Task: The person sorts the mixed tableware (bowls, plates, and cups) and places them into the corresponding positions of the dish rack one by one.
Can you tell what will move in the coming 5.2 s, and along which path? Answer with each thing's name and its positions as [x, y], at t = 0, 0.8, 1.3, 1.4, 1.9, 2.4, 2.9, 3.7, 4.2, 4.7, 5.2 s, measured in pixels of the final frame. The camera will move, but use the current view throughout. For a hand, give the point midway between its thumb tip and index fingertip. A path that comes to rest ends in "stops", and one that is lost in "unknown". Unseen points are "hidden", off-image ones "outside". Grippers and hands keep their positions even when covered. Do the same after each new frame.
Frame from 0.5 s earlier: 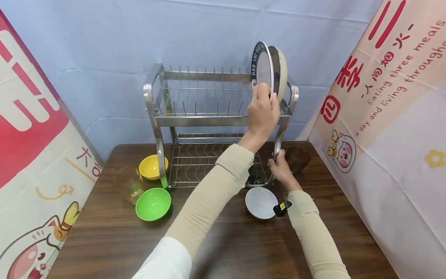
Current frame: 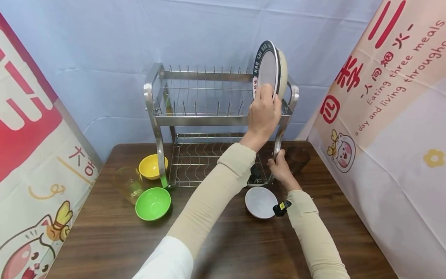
left hand: [278, 96] [277, 93] [276, 91] [276, 91] [274, 87] [273, 88] [277, 91] [278, 91] [275, 115] [271, 134] [255, 152]

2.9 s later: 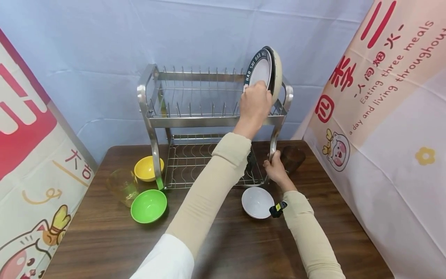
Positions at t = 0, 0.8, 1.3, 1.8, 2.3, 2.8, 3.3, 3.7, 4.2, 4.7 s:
left hand: [272, 91] [272, 92] [270, 116] [266, 135] [250, 153] [231, 169] [209, 173] [191, 175] [183, 182] [168, 183]

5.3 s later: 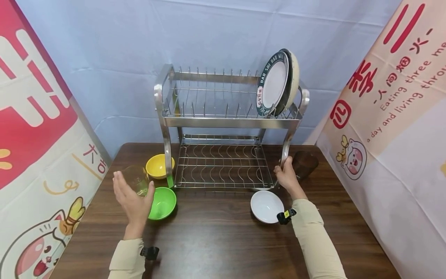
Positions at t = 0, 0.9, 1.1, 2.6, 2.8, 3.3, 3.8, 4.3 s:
clear yellow-tinted cup: [135, 183] [135, 183] [134, 182] [132, 175] [134, 175] [143, 177] [153, 177] [167, 177]
left hand: [142, 178] [137, 180] [138, 181] [137, 172] [138, 172] [147, 175] [157, 174] [171, 173]

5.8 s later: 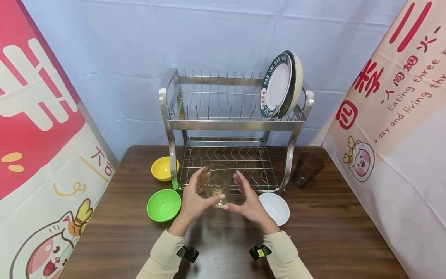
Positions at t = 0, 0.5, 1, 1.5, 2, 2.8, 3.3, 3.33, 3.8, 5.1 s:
clear yellow-tinted cup: [217, 186] [225, 187] [226, 190] [228, 197] [229, 199] [227, 198] [232, 191] [232, 191] [234, 191] [237, 195]
left hand: [219, 181] [228, 185] [226, 187] [225, 194] [228, 194] [228, 194] [223, 192] [223, 192] [223, 191] [226, 193]
right hand: [236, 188] [230, 193] [232, 196] [240, 200] [243, 198] [241, 196] [253, 181] [254, 181] [259, 180] [258, 187]

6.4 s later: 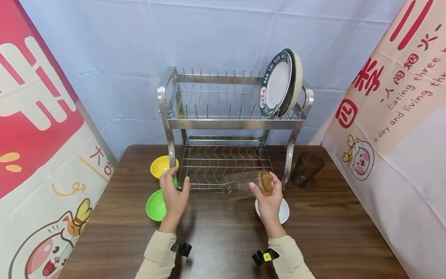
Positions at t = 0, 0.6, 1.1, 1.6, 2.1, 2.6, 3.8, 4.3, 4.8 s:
clear yellow-tinted cup: [247, 185] [250, 182] [252, 180] [252, 169] [255, 163] [259, 155] [259, 148] stops
right hand: [265, 179] [264, 176] [264, 174] [262, 160] [264, 153] [268, 146] [268, 138] stops

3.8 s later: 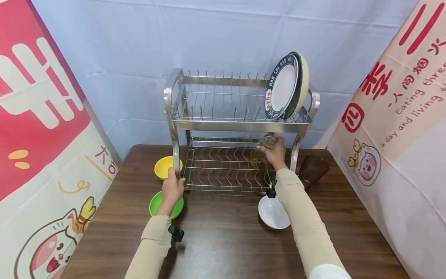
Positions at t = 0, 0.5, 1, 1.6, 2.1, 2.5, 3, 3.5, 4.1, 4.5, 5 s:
right hand: [272, 141] [271, 140] [271, 140] [272, 140] [273, 142] [271, 145] [269, 149] [267, 160] [263, 173] [269, 178] [280, 180]

